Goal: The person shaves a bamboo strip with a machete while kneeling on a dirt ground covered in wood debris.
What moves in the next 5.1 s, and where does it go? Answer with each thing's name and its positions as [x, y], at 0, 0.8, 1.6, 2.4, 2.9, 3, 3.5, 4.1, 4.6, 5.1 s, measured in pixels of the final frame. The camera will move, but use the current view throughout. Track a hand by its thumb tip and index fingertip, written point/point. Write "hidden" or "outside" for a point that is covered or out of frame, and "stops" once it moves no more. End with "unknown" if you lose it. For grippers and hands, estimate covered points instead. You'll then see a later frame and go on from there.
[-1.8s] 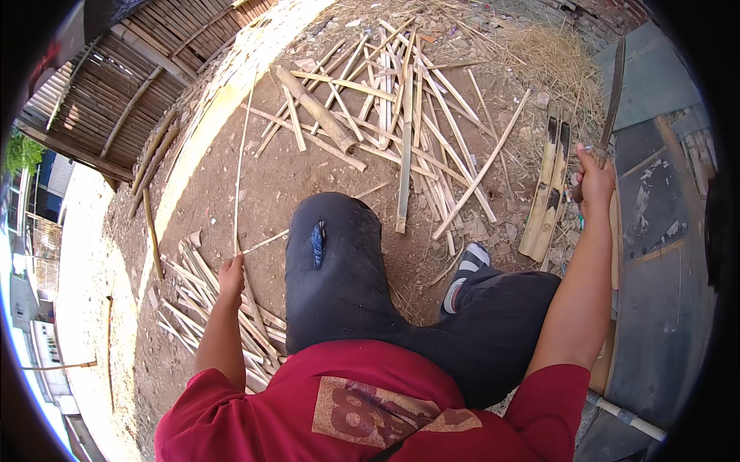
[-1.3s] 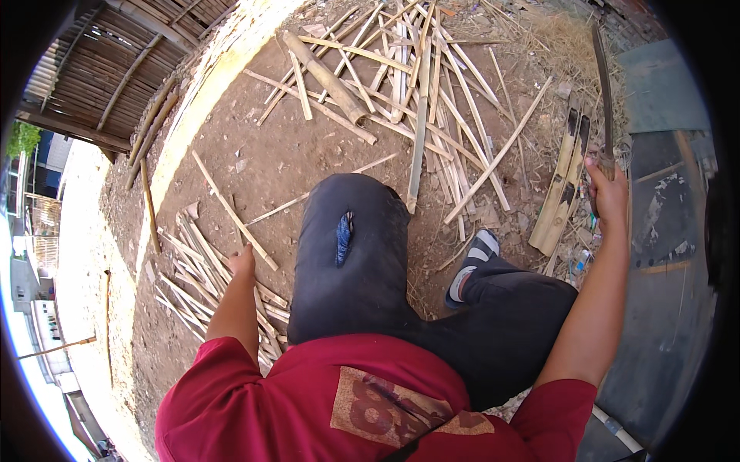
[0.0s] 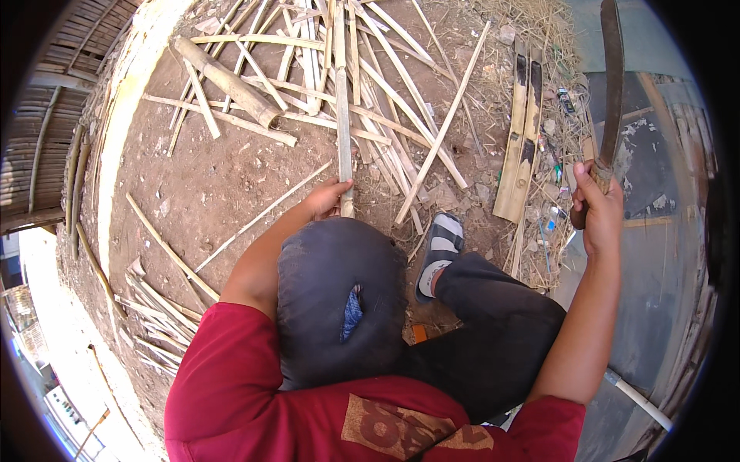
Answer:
machete with wooden handle: [612, 115] [629, 142] [581, 53] hidden outside outside [510, 42] [388, 115] [346, 153] [324, 119]
wide bamboo slat: [342, 98] [336, 74] outside [563, 63] [476, 57] [446, 58] [257, 63] [229, 122] [233, 124] [227, 127]
left hand: [350, 182]/[350, 186] [327, 185]/[306, 177] [218, 217]/[195, 210] [222, 4]/outside unknown
right hand: [578, 164]/[581, 171] [593, 179]/[595, 186] [544, 108]/[535, 108] [590, 37]/[581, 41] [503, 104]/[487, 76] [520, 103]/[505, 77] [493, 150]/[499, 128] [392, 192]/[404, 175] [353, 211]/[371, 198] [331, 203]/[357, 185]

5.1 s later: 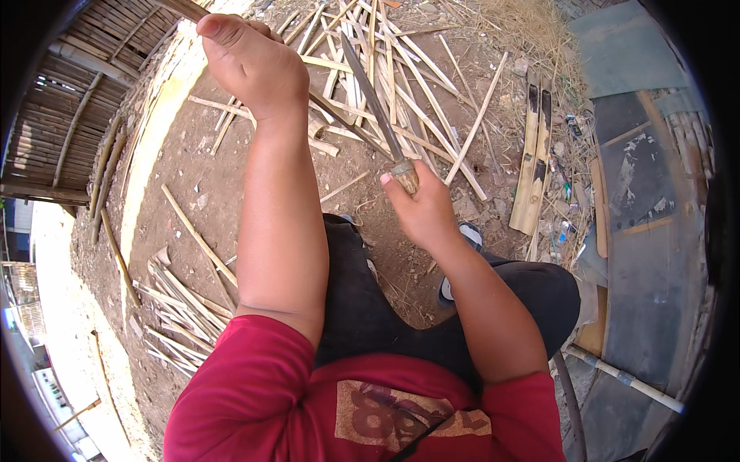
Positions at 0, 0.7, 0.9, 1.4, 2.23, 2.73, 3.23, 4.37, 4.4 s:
machete with wooden handle: [382, 119] [375, 150] [412, 110] [403, 115] [395, 109] [406, 103] [407, 102] [372, 166] [371, 157]
wide bamboo slat: [319, 105] [316, 109] [316, 115] [308, 116] [316, 119] [321, 118] [323, 117] [328, 121] [324, 114]
left hand: [190, 37]/[253, 49] [124, 18]/[198, 1] [103, 53]/[193, 18] [99, 65]/[183, 29] [102, 65]/[188, 31] [108, 58]/[196, 28] [107, 59]/[198, 24] outside/[199, 34] outside/[202, 34]
right hand: [384, 181]/[401, 175] [391, 201]/[410, 196] [409, 175]/[420, 163] [403, 189]/[416, 171] [398, 189]/[410, 164] [400, 182]/[414, 159] [395, 185]/[410, 160] [394, 213]/[405, 197] [394, 219]/[403, 202]

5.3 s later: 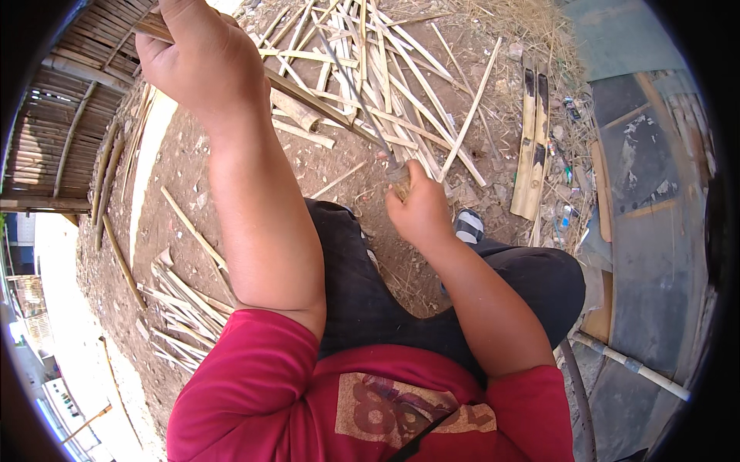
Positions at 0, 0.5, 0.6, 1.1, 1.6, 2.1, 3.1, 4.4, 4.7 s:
machete with wooden handle: [364, 110] [365, 107] [364, 149] [367, 147] [367, 137] [427, 87] [350, 123] [371, 78] [341, 129]
wide bamboo slat: [310, 102] [312, 102] [317, 105] [313, 101] [309, 103] [298, 107] [290, 99] [280, 94] [288, 90]
left hand: outside/[192, 33] outside/[190, 26] outside/[194, 27] outside/[194, 19] outside/[189, 14] outside/[171, 26] [79, 120]/[175, 24] [83, 91]/[164, 28] [92, 85]/[183, 22]
right hand: [384, 198]/[394, 176] [389, 191]/[403, 166] [388, 208]/[400, 184] [389, 206]/[400, 185] [391, 201]/[400, 178] [415, 157]/[420, 144] [376, 186]/[390, 177] [372, 141]/[383, 128] [365, 188]/[375, 167]

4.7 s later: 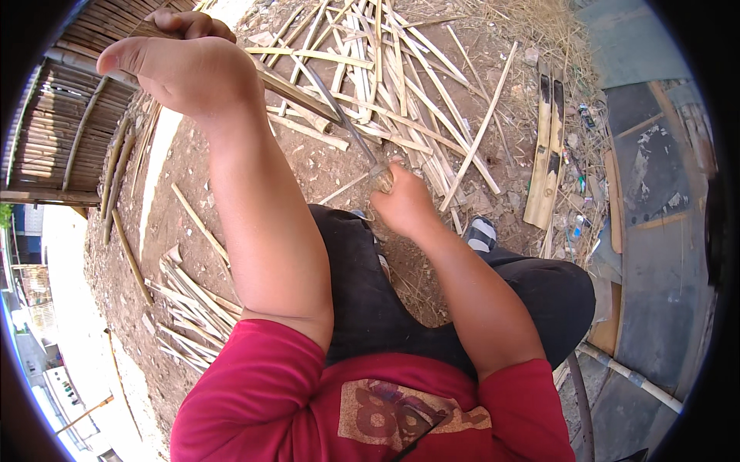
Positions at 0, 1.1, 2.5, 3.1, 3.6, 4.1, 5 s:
machete with wooden handle: [353, 133] [351, 132] [398, 79] [406, 91] [360, 91] [354, 113] [351, 150]
wide bamboo slat: [297, 96] [292, 99] [275, 107] [279, 106] [273, 112] [276, 108] [285, 111]
left hand: [89, 93]/[184, 24] [87, 97]/[183, 26] [109, 46]/[119, 38] [97, 61]/[123, 41] [83, 69]/[123, 47] [88, 64]/[133, 51] [89, 59]/[141, 39]
right hand: [377, 194]/[388, 172] [379, 190]/[389, 171] [383, 141]/[385, 127] [403, 151]/[412, 137] [378, 173]/[390, 150] [377, 181]/[390, 171] [374, 207]/[387, 188]

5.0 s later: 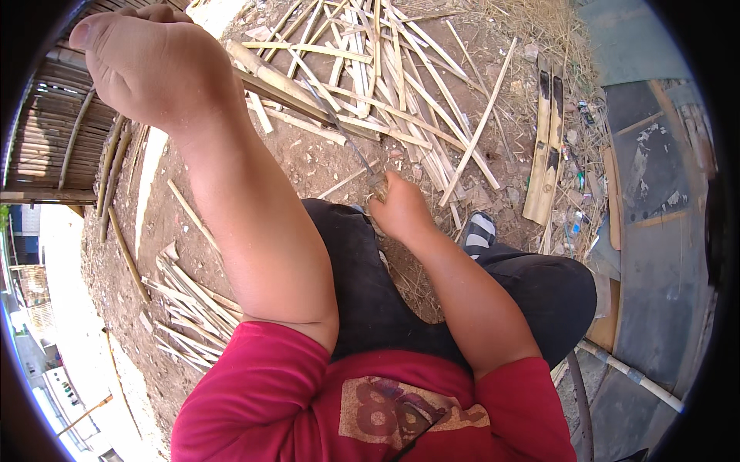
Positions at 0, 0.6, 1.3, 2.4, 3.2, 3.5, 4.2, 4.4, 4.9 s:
machete with wooden handle: [350, 142] [347, 128] [349, 121] [352, 126] [355, 83] [354, 131] [364, 125] [398, 72] [401, 97]
left hand: [83, 48]/[136, 26] [74, 56]/[133, 35] [79, 48]/[132, 33] [79, 50]/[137, 29] [74, 53]/[121, 21] [81, 46]/[131, 16] [79, 51]/[135, 46] [79, 48]/[135, 48] [71, 65]/[128, 45]
right hand: [375, 200]/[387, 180] [378, 191]/[387, 174] [378, 180]/[388, 166] [386, 187]/[392, 173] [371, 161]/[382, 145] [383, 191]/[392, 175] [386, 183]/[391, 173] [387, 151]/[394, 133] [395, 160]/[407, 147]

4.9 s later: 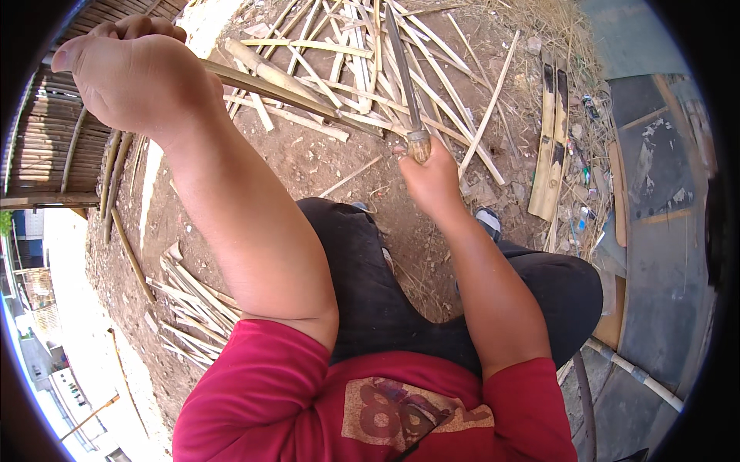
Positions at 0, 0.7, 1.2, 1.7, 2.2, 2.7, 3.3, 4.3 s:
machete with wooden handle: [408, 95] [357, 146] [360, 143] [355, 152] [390, 169] [392, 171] [371, 163] [366, 136]
wide bamboo slat: [283, 94] [292, 101] [291, 104] [283, 115] [274, 124] [239, 179] [229, 155] [230, 157]
left hand: [66, 68]/[124, 45] [56, 83]/[115, 45] [65, 85]/[104, 75] [61, 111]/[93, 104] [57, 143]/[88, 135] [38, 235]/[60, 236] [41, 181]/[53, 170] [42, 188]/[54, 170]
right hand: [402, 159]/[414, 145] [374, 200]/[384, 178] [375, 191]/[386, 172] [367, 198]/[377, 183] [390, 205]/[400, 199] [397, 210]/[406, 205] [382, 212]/[395, 201] [375, 187]/[389, 176]

